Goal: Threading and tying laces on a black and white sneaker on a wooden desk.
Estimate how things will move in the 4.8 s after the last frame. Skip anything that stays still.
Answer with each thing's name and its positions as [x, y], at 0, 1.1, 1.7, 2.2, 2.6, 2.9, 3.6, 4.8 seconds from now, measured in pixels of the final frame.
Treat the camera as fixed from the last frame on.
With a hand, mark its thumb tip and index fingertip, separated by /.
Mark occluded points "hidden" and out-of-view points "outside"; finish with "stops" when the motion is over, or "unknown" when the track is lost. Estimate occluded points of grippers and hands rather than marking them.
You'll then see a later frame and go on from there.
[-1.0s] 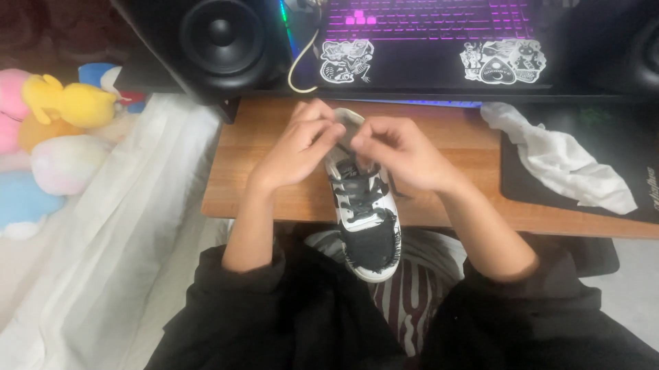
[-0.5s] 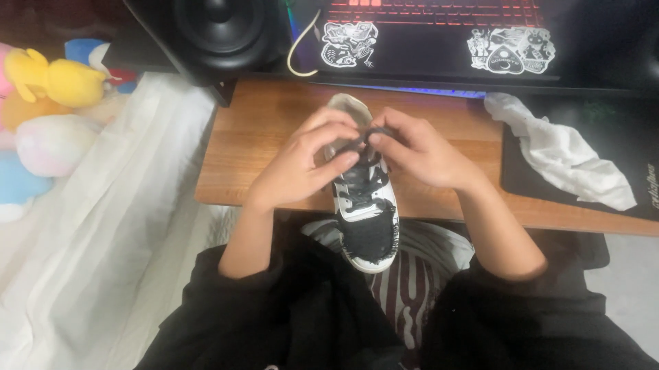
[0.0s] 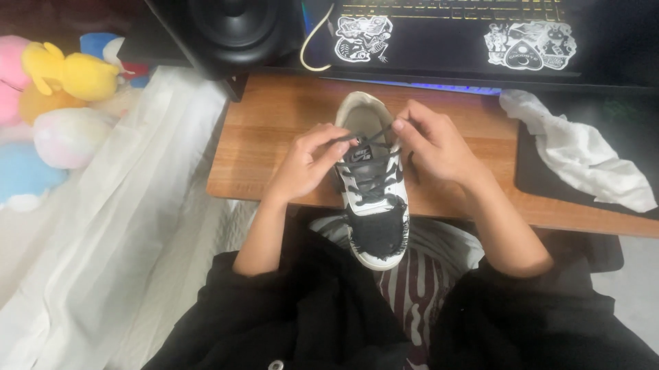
black shoelace: [369, 147] [376, 164] [374, 158] [377, 153] [369, 162] [370, 159] [371, 165] [381, 172]
left hand: [348, 144]/[356, 140] [366, 156]/[369, 166] [370, 150]/[358, 153] [372, 157]/[356, 150] [344, 145]/[328, 167] [327, 146]/[318, 151] [314, 159]/[326, 169] [372, 181]/[357, 194]
right hand: [391, 124]/[392, 132] [367, 129]/[370, 139] [384, 151]/[386, 162] [386, 138]/[389, 149] [380, 151]/[383, 162] [391, 151]/[393, 162] [433, 149]/[427, 171] [388, 166]/[400, 147]

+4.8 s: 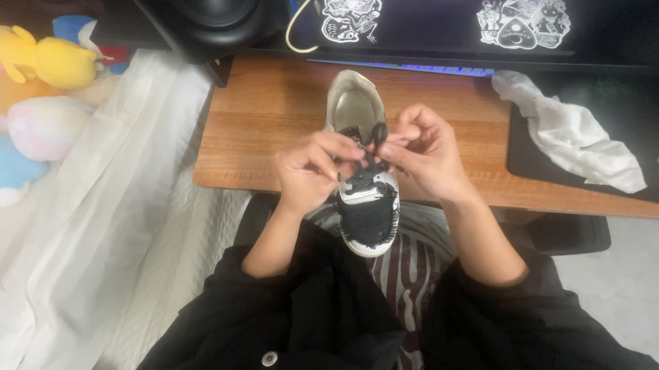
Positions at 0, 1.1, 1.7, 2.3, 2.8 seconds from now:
black shoelace: [371, 157] [380, 140] [368, 147] [365, 152] [373, 148]
left hand: [361, 167]/[346, 180] [378, 158]/[376, 154] [374, 144]/[376, 124] [368, 144]/[369, 139] [366, 157]/[384, 137]
right hand: [378, 151]/[389, 131] [386, 122]/[377, 123] [370, 144]/[363, 141] [363, 158]/[358, 149] [371, 163]/[365, 152]

